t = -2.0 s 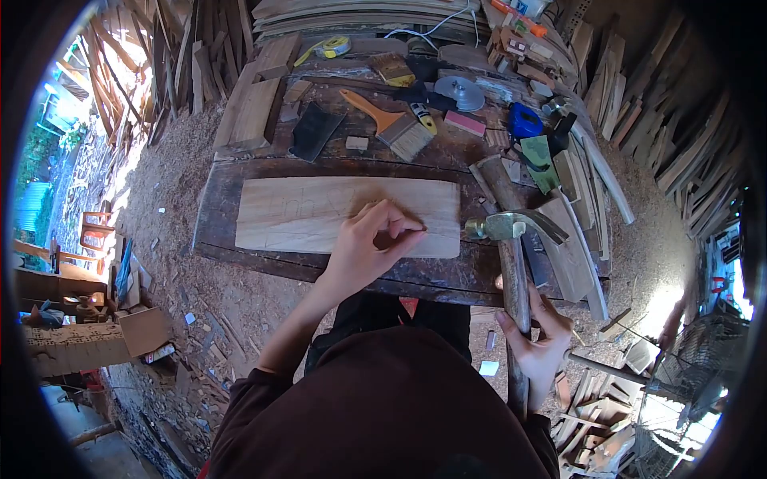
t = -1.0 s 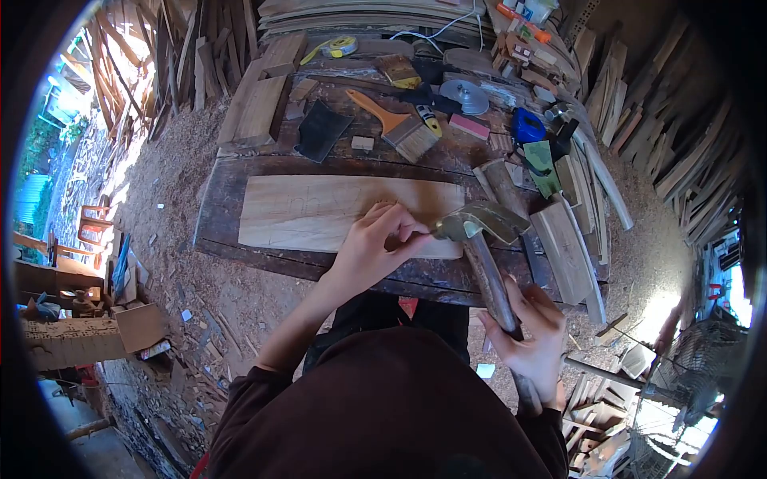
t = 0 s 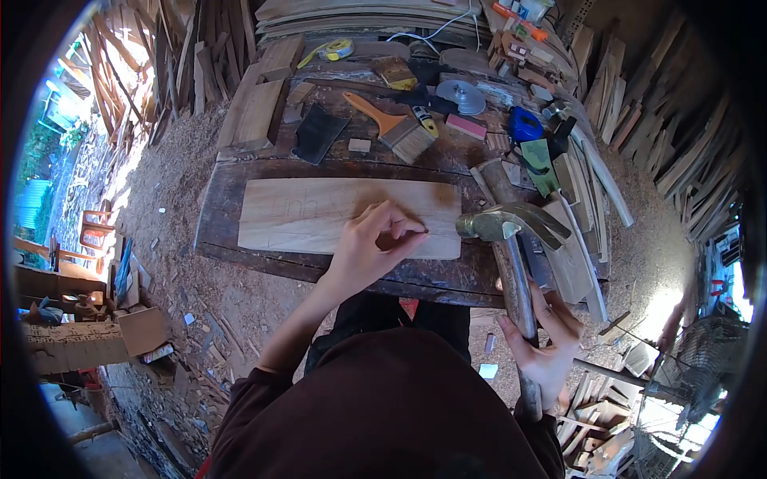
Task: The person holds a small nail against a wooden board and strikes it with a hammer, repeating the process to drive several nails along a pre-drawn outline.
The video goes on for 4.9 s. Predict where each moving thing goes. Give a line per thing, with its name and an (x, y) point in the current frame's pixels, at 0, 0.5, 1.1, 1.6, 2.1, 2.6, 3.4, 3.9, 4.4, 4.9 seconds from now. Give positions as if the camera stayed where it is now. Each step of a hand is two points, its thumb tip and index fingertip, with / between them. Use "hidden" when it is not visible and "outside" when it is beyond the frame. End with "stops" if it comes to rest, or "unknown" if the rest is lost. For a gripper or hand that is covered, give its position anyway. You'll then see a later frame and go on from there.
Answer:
claw hammer with wooden handle: (514, 283) (514, 281) (487, 281) (493, 284) (509, 286) (513, 287) (505, 279) (493, 285) (503, 285) (630, 323)
small metal nail: (425, 232) (428, 233) (428, 235) (431, 235) (427, 234) (429, 234) (430, 234) (431, 237) (431, 237) (402, 205)
left hand: (419, 238)/(394, 235) (419, 235)/(393, 236) (421, 237)/(399, 238) (422, 238)/(397, 238) (419, 236)/(390, 236) (418, 235)/(392, 236) (420, 236)/(395, 236) (424, 242)/(396, 242) (426, 243)/(402, 240) (396, 215)/(361, 219)
right hand: (507, 321)/(530, 275) (506, 317)/(528, 272) (490, 316)/(507, 271) (496, 320)/(507, 273) (506, 327)/(525, 281) (509, 326)/(529, 281) (499, 317)/(518, 271) (495, 323)/(510, 277) (496, 326)/(515, 282) (567, 344)/(571, 322)

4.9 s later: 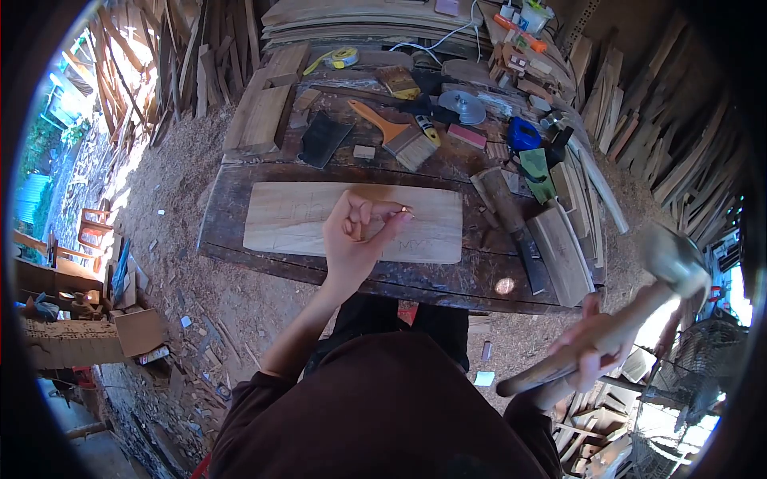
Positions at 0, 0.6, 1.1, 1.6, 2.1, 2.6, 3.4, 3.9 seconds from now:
claw hammer with wooden handle: (626, 319) (533, 293) (531, 287) (535, 284) (535, 284) (534, 284) (488, 281) (485, 284)
small metal nail: (406, 210) (424, 231) (424, 234) (425, 229) (425, 229) (426, 230) (428, 233) (428, 235)
left hand: (401, 219)/(367, 222) (416, 236)/(391, 234) (419, 242)/(397, 238) (419, 235)/(397, 236) (415, 234)/(395, 235) (416, 234)/(397, 236) (423, 238)/(406, 242) (420, 242)/(400, 244)
right hand: (565, 340)/(569, 320) (510, 316)/(512, 313) (512, 296)/(511, 297) (519, 295)/(516, 297) (518, 295)/(515, 297) (514, 296)/(512, 297) (464, 301)/(479, 292) (461, 307)/(483, 281)

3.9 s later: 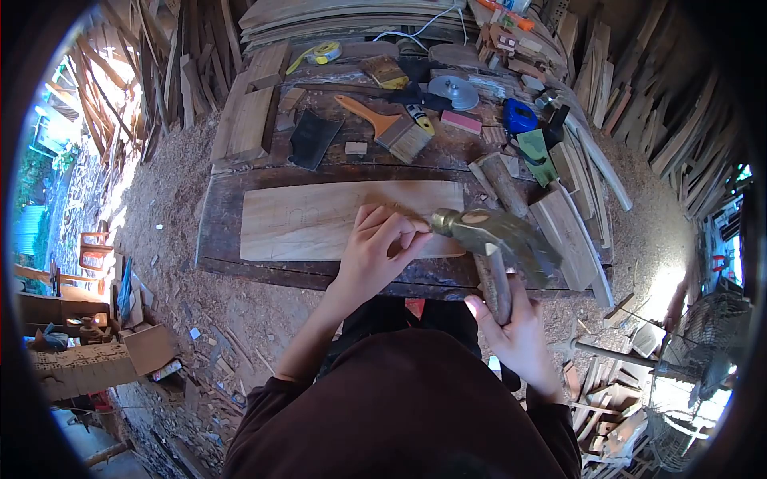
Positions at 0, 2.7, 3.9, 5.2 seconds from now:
claw hammer with wooden handle: (493, 278) hidden (517, 255) (517, 255)

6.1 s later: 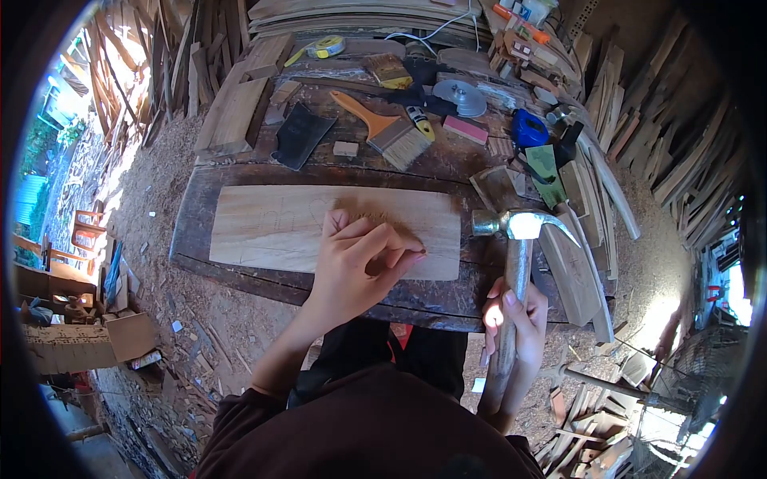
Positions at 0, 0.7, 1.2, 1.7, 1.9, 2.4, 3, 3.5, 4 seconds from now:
claw hammer with wooden handle: (516, 283) (512, 288) (494, 309) (497, 311) (493, 313) (522, 286) (528, 286) (519, 297) (512, 310)
left hand: (413, 256)/(397, 256) (415, 257)/(391, 266) (419, 261)/(392, 273) (418, 261)/(394, 271) (418, 261)/(396, 270) (414, 257)/(389, 264) (416, 257)/(394, 265) (420, 257)/(391, 270) (419, 260)/(403, 268)
right hand: (508, 292)/(493, 295) (501, 295)/(489, 297) (472, 333)/(490, 324) (475, 337)/(497, 325) (476, 332)/(493, 326) (508, 290)/(498, 291) (518, 290)/(504, 291) (500, 306)/(498, 302) (481, 332)/(498, 320)

